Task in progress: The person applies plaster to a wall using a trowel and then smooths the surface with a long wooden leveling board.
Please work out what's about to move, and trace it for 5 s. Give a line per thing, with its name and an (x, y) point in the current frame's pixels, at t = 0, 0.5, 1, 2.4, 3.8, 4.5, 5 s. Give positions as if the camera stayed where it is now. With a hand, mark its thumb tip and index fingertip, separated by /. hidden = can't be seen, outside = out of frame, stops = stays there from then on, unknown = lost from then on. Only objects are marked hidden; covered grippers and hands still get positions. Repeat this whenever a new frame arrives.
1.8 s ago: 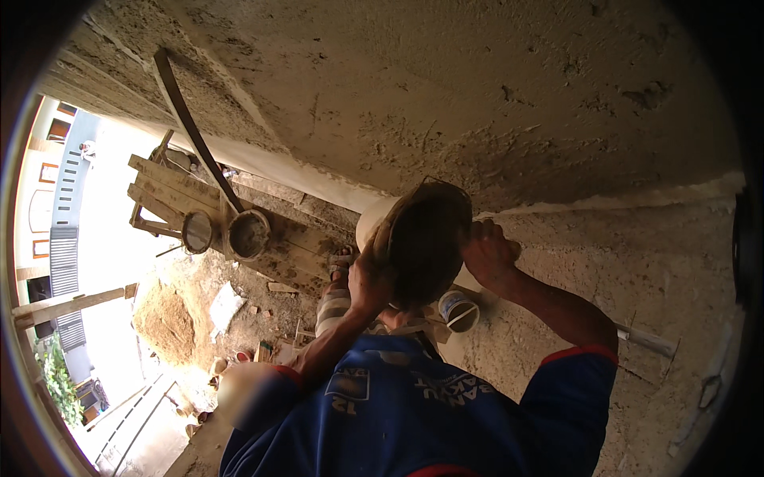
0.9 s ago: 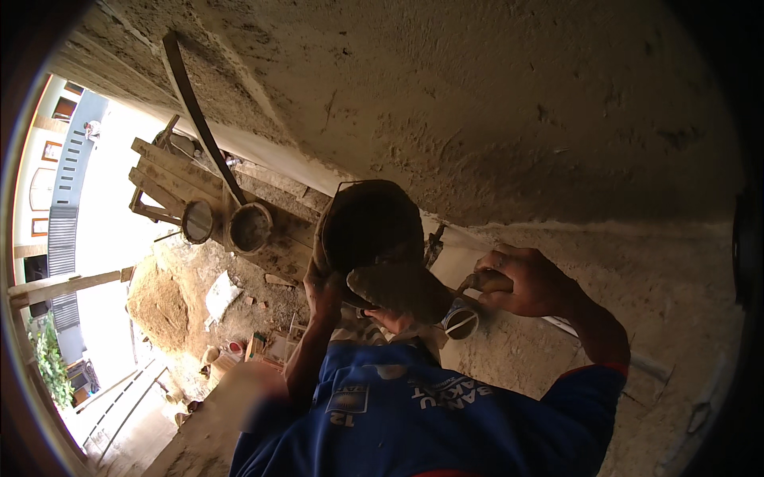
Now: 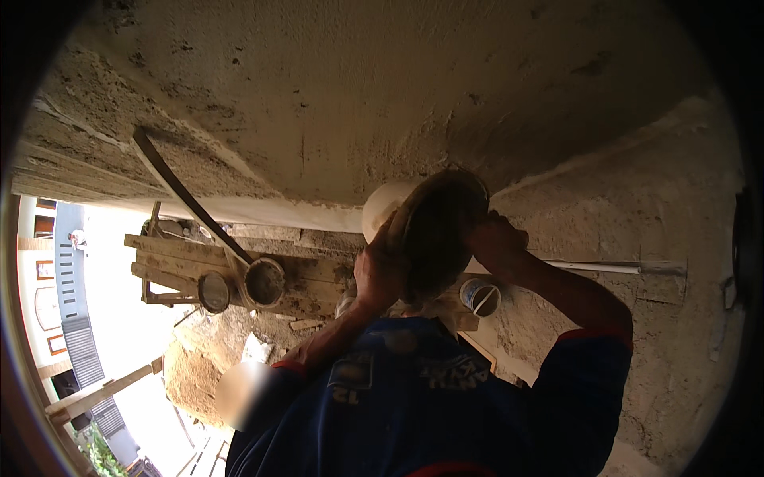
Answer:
mortar-coated bucket with wire handle: (427, 234) (448, 227) (439, 242) (509, 236) (542, 234) (506, 235) (529, 223)
steel trowel with wooden handle: (466, 236) (474, 236) (613, 121) (578, 248) (578, 240) (641, 160) (626, 150)
left hand: (405, 252)/(394, 217) (413, 256)/(402, 230) (410, 270)/(400, 254) (478, 256)/(465, 237) (511, 250)/(500, 224) (472, 256)/(459, 234) (494, 245)/(483, 207)
right hand: (481, 240)/(476, 230) (515, 256)/(511, 228) (633, 137)/(627, 104) (622, 247)/(613, 220) (610, 256)/(613, 231) (681, 196)/(676, 160) (547, 239)/(540, 220)

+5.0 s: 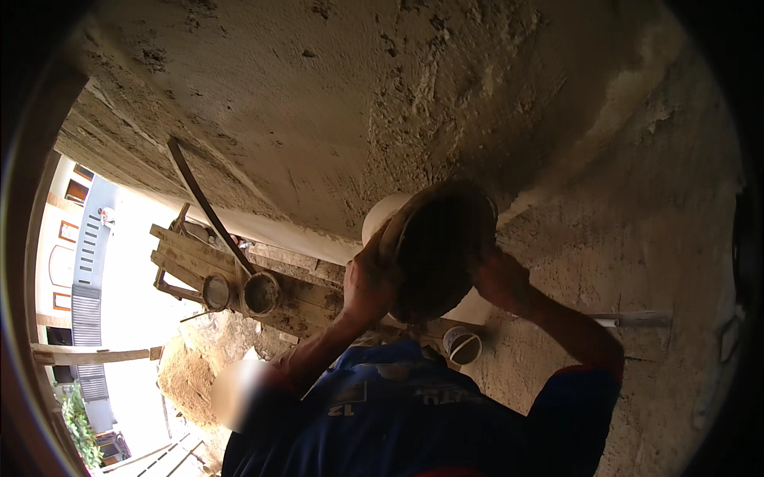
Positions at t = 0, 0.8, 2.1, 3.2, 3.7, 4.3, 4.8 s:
mortar-coated bucket with wire handle: (432, 248) (369, 253) (395, 232) (382, 237) (331, 227) (296, 236) (367, 228)
steel trowel with wooden handle: (500, 154) (436, 139) (433, 223) (435, 223) (358, 236) outside (456, 210)
left hand: (390, 264)/(384, 229) (337, 284)/(328, 257) (343, 266)/(332, 218) (341, 263)/(333, 222) (292, 263)/(275, 221) (257, 275)/(243, 235) (323, 245)/(315, 204)
right hand: (475, 272)/(469, 252) (514, 135)/(508, 109) (496, 238)/(492, 204) (459, 230)/(447, 215) (397, 244)/(384, 225) unknown

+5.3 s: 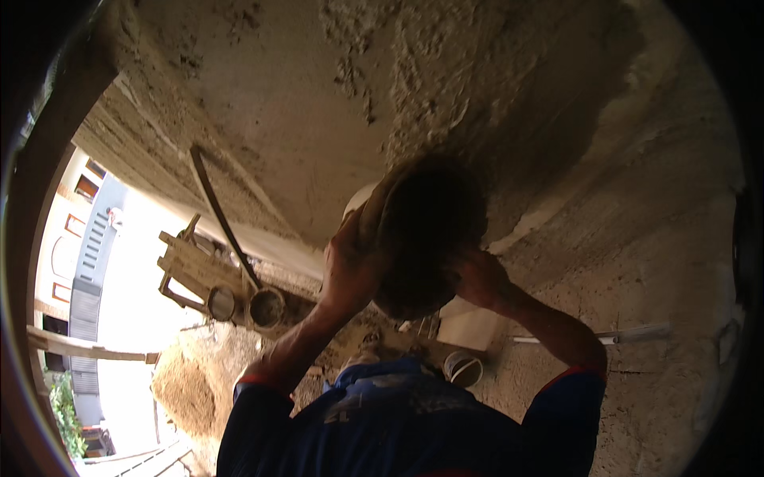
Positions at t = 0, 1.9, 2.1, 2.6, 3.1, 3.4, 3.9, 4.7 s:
mortar-coated bucket with wire handle: (420, 236) (491, 242) (492, 266) (523, 258) (530, 248) (539, 251) (526, 247) (500, 252)
steel trowel with wooden handle: hidden (491, 278) (537, 254) (518, 293) (583, 257) (652, 239) (668, 126) (507, 285)
left hand: (385, 246)/(378, 203) (451, 260)/(451, 220) (455, 272)/(460, 233) (485, 264)/(495, 220) (474, 257)/(477, 200) (485, 258)/(484, 192) (487, 265)/(486, 205) (462, 271)/(455, 227)
right hand: (451, 277)/(442, 261) (516, 300)/(514, 286) (546, 280)/(545, 254) (526, 308)/(525, 289) (633, 295)/(639, 256) (715, 264)/(713, 205) (709, 180)/(710, 146) (522, 311)/(516, 282)

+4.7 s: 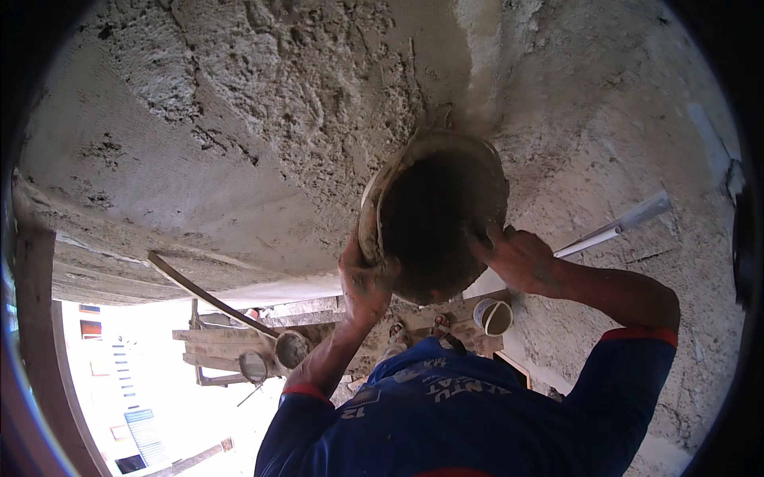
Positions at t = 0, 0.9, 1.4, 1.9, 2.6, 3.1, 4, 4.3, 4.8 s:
mortar-coated bucket with wire handle: (434, 217) (447, 218) (451, 204) (431, 185) (437, 182) (468, 189) (370, 223) (329, 256) (325, 256)
steel trowel with wooden handle: (470, 237) (487, 199) (468, 232) (515, 124) hidden (533, 158) (417, 208) (368, 214) hidden
left hand: (401, 257)/(378, 214) (419, 262)/(397, 209) (405, 244)/(384, 192) (360, 245)/(326, 177) (379, 244)/(347, 178) (426, 235)/(404, 168) (329, 287)/(294, 228) (293, 314)/(248, 251) (307, 321)/(267, 267)
right hand: (499, 256)/(479, 230) (516, 230)/(503, 212) (510, 240)/(492, 219) (645, 139)/(614, 59) unknown

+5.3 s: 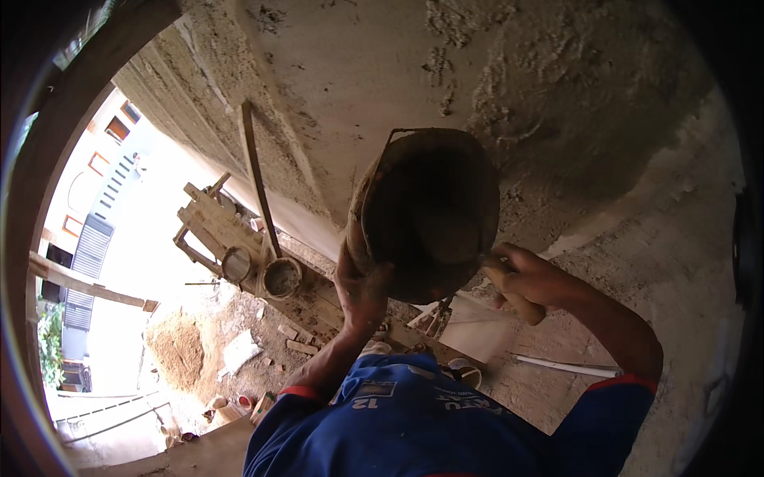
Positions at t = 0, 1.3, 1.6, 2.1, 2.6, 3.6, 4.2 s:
mortar-coated bucket with wire handle: (425, 216) (355, 170) (352, 181) (375, 196) (370, 215) (375, 260) (325, 294)
steel trowel with wooden handle: (477, 255) hidden hidden (408, 219) (449, 123) (417, 261) (323, 282)
left hand: (390, 263)/(364, 219) (328, 218)/(297, 180) (327, 212)/(301, 169) (328, 218)/(309, 189) (322, 227)/(304, 189) (356, 287)/(342, 271) (329, 320)/(324, 319)
right hand: (497, 283)/(490, 261) (422, 180)/(418, 165) (423, 196)/(416, 188) (434, 240)/(429, 214) (640, 146)/(588, 54) (437, 266)/(428, 248) (318, 272)/(321, 275)

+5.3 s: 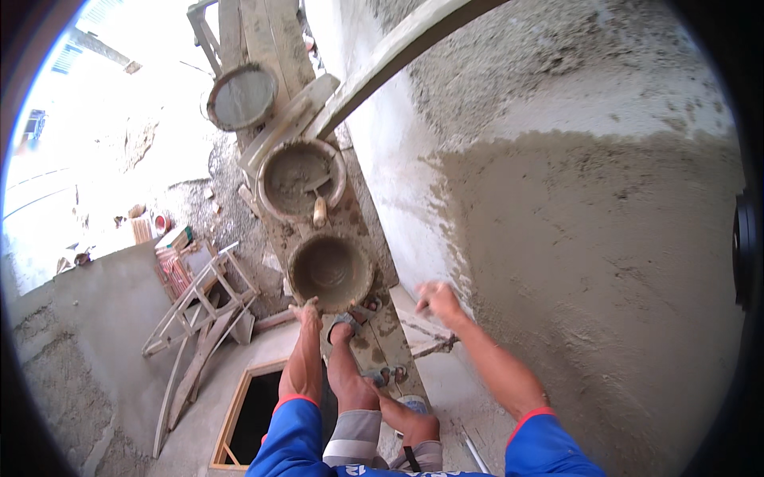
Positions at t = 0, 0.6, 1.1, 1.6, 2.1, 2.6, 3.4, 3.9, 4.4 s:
long wooden leveling board: (400, 50) (490, 14) (729, 275) (553, 469) (499, 442) (423, 317) (428, 264) (436, 259) (454, 279)
left hand: (315, 299)/(289, 304) (303, 353)/(277, 342) (401, 323)/(391, 296) (493, 368)/(492, 367) (496, 381)/(498, 377) (422, 247)/(422, 251) (420, 211)/(418, 213) (432, 208)/(425, 205) (454, 233)/(445, 225)
right hand: (420, 289)/(416, 291) outside unknown

